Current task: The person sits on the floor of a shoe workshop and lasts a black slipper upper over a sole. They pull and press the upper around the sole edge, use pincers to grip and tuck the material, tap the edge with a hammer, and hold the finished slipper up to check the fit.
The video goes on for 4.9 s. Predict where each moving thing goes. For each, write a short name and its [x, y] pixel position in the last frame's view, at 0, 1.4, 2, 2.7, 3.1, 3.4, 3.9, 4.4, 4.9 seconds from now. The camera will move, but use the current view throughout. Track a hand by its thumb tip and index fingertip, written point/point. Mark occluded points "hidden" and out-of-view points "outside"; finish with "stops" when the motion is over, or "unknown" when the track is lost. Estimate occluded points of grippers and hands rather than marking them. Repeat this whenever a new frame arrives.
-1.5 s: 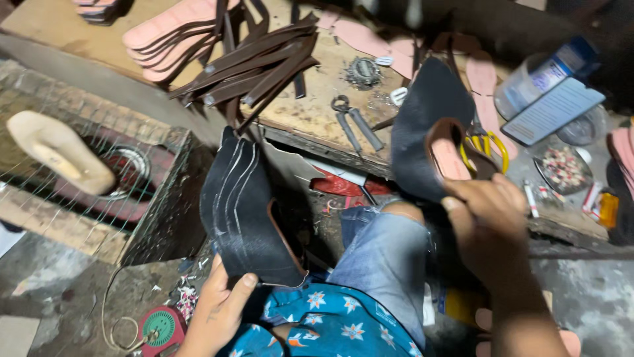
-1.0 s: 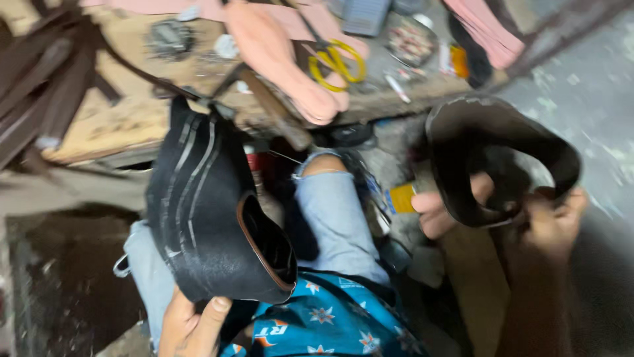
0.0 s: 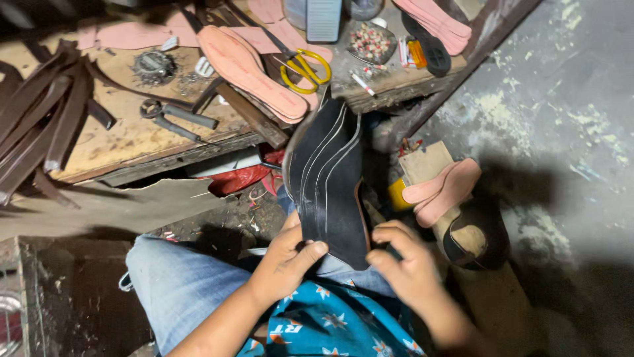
black slipper upper with brown trim: hidden hidden [345, 196] [330, 258] [301, 243] [301, 243] [314, 260] [305, 246] [145, 235]
black slipper upper with brown trim: [342, 203] [483, 239] [473, 236] [473, 236] [473, 236] [473, 236] [473, 236] hidden hidden
stack of black slipper uppers: [322, 183] [314, 189] [296, 185] [216, 190] [420, 194] [506, 256] [511, 298] hidden hidden
left hand: [324, 247]/[334, 235] [297, 249]/[306, 232] [296, 244]/[306, 232] [233, 293]/[238, 271] [385, 280]/[395, 256] [378, 285]/[409, 264] [284, 258]/[274, 238] [248, 255]/[254, 246] [134, 334]/[135, 311]
right hand: [374, 257]/[379, 239] [502, 247]/[499, 243] [345, 259]/[358, 247] [373, 225]/[375, 210] [415, 235]/[426, 213] [502, 283]/[496, 275] [524, 311]/[525, 313] [391, 231]/[372, 223] [185, 232]/[165, 202]

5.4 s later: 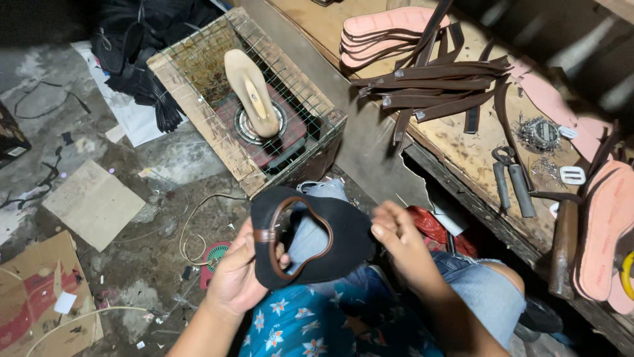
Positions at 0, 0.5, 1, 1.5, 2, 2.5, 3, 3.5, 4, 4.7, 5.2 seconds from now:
black slipper upper with brown trim: [312, 236] [299, 229] [141, 182] [224, 121] [225, 116] [226, 114] [213, 96] [222, 106] [235, 114] [238, 126] [184, 167]
cream shoe last with pink insole: [252, 92] [252, 92] [252, 92] [252, 92] [252, 92] [252, 92] [249, 84] [287, 77] [435, 255] [380, 272] [402, 240]
left hand: [254, 236]/[271, 207] [253, 244]/[256, 225] [132, 220]/[129, 218] [208, 134]/[214, 146] [221, 129]/[222, 134] [201, 127]/[218, 137] [205, 109]/[225, 111] [203, 124]/[225, 127] [219, 133]/[230, 136] [212, 134]/[228, 146] [156, 171]/[179, 180]
right hand: [375, 231]/[381, 205] [360, 220]/[349, 204] [314, 242]/[308, 228] [306, 251]/[302, 231] [307, 244]/[303, 231] [308, 215]/[303, 211] [228, 102]/[246, 80] [281, 80]/[273, 84] [440, 235]/[439, 218] [393, 286]/[384, 265] [417, 269]/[412, 239]

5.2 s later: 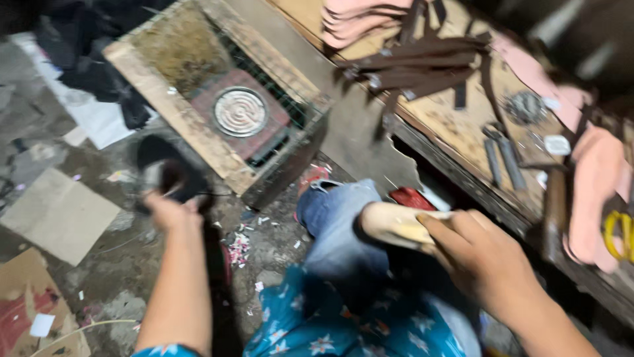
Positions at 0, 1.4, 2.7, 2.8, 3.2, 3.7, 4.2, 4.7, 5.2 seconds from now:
black slipper upper with brown trim: [168, 171] [422, 257] [445, 267] [444, 267] [442, 267] [443, 269] [492, 280] [485, 272] [399, 212]
cream shoe last with pink insole: [406, 226] [396, 249] [425, 262] [424, 262] [419, 263] [417, 267] [445, 312] [439, 299] [383, 212]
left hand: [138, 178]/[163, 185] [364, 220]/[351, 208] [407, 252]/[401, 238] [404, 253]/[398, 238] [396, 251]/[392, 236] [390, 261]/[387, 233] [483, 294]/[481, 260] [514, 240]/[506, 224] [410, 152]/[405, 161]
right hand: [433, 256]/[427, 227] [493, 284]/[484, 285] [502, 288]/[502, 289] [502, 288]/[502, 288] [499, 286]/[501, 286] [505, 283]/[504, 285] [539, 216]/[540, 216] [514, 202]/[513, 193] [451, 233]/[435, 230]

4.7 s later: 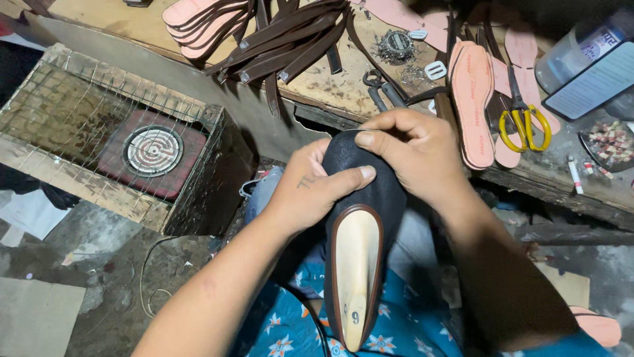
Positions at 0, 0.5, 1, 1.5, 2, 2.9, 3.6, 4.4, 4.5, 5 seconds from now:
black slipper upper with brown trim: [363, 213] [301, 187] [293, 205] [281, 194] [293, 190] [299, 195] [266, 174] [272, 168] [273, 169] [284, 179]
cream shoe last with pink insole: [357, 253] [301, 192] [286, 192] [286, 218] [289, 173] [305, 209] [259, 190] [267, 184] [268, 185] [280, 188]
metal pincers: [382, 91] [382, 91] [382, 91] [382, 91] [382, 91] [382, 91] [382, 91] [397, 53] [398, 54] [435, 73]
left hand: [370, 175]/[364, 162] [283, 128]/[288, 138] [270, 151]/[275, 162] [253, 150]/[258, 146] [299, 187]/[281, 169] [314, 217]/[303, 189] [262, 185]/[265, 163] [271, 170]/[269, 151] [273, 171]/[270, 152] [286, 183]/[283, 169]
right hand: [363, 139]/[364, 130] [346, 189]/[337, 191] [334, 228]/[331, 219] [329, 220]/[319, 217] [322, 182]/[308, 178] [317, 187]/[310, 181] [342, 120]/[345, 108] [428, 59]/[415, 67] [433, 59]/[418, 68] [429, 98]/[425, 85]

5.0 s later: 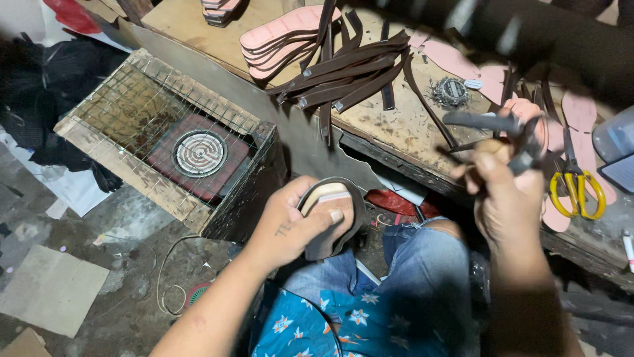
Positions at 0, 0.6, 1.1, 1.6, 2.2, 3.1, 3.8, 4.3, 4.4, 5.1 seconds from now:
black slipper upper with brown trim: [335, 210] [354, 229] [343, 220] [340, 219] [354, 235] [378, 249] [331, 178] [304, 155] [306, 163] [293, 193]
cream shoe last with pink insole: [329, 218] [359, 241] [347, 233] [342, 229] [342, 229] [335, 224] [327, 206] [308, 196] [309, 199] [297, 206]
metal pincers: [500, 134] [394, 224] [386, 215] [398, 223] [421, 259] [410, 265] [352, 197] [315, 167] [318, 175] [297, 211]
left hand: [337, 216]/[334, 200] [365, 254]/[367, 232] [347, 243]/[357, 217] [342, 239]/[351, 212] [363, 250]/[368, 213] [380, 260]/[392, 229] [332, 194]/[336, 163] [293, 157]/[300, 144] [296, 159]/[303, 145] [286, 182]/[291, 173]
right hand: [489, 156]/[486, 142] [379, 225]/[374, 214] [363, 214]/[365, 201] [379, 227]/[380, 214] [424, 285]/[409, 269] [402, 290]/[416, 275] [344, 216]/[363, 196] [313, 192]/[328, 181] [323, 207]/[337, 196] [309, 237]/[313, 208]

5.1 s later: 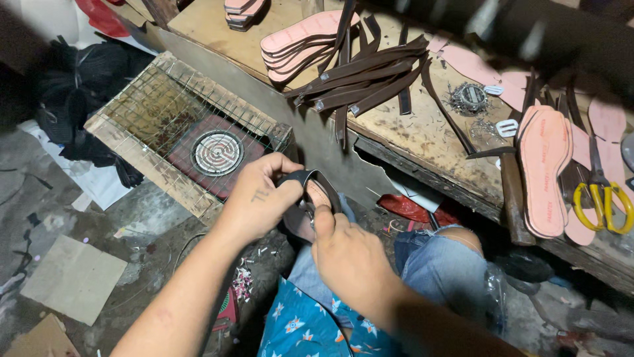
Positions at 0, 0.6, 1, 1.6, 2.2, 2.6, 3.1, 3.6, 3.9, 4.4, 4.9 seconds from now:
black slipper upper with brown trim: [305, 193] [312, 186] [332, 192] [335, 189] [394, 273] [393, 270] [414, 256] [415, 221] [388, 241] [373, 244] [374, 247]
cream shoe last with pink insole: [309, 206] [316, 201] [339, 205] [341, 202] [391, 259] [391, 255] [413, 243] [399, 257] [381, 277] [368, 283] [370, 287]
metal pincers: [309, 210] [433, 323] [463, 347] stops
wooden-handled hammer: [514, 194] [514, 194] [514, 194] [514, 194] [531, 250] [488, 292] [528, 239] [535, 186] [544, 205] stops
stack of pink insoles: [544, 171] [544, 171] [552, 152] [593, 155] [591, 175] stops
left hand: [299, 182]/[305, 174] [290, 173]/[296, 149] [323, 180]/[327, 155] [337, 199]/[322, 165] [411, 255]/[416, 247] [410, 252]/[414, 248] [418, 251]/[409, 224] [414, 232]/[415, 211] [376, 237]/[385, 222] [346, 234]/[358, 234] [350, 232]/[362, 236]
right hand: [320, 238]/[324, 209] [423, 341]/[419, 305] [507, 206]/[532, 187] [548, 194]/[579, 180] [494, 271]/[512, 253] [476, 308]/[492, 299] [518, 269]/[538, 245] [508, 214]/[520, 196] [420, 238]/[410, 230] [409, 244]/[402, 237] [404, 242]/[392, 236]

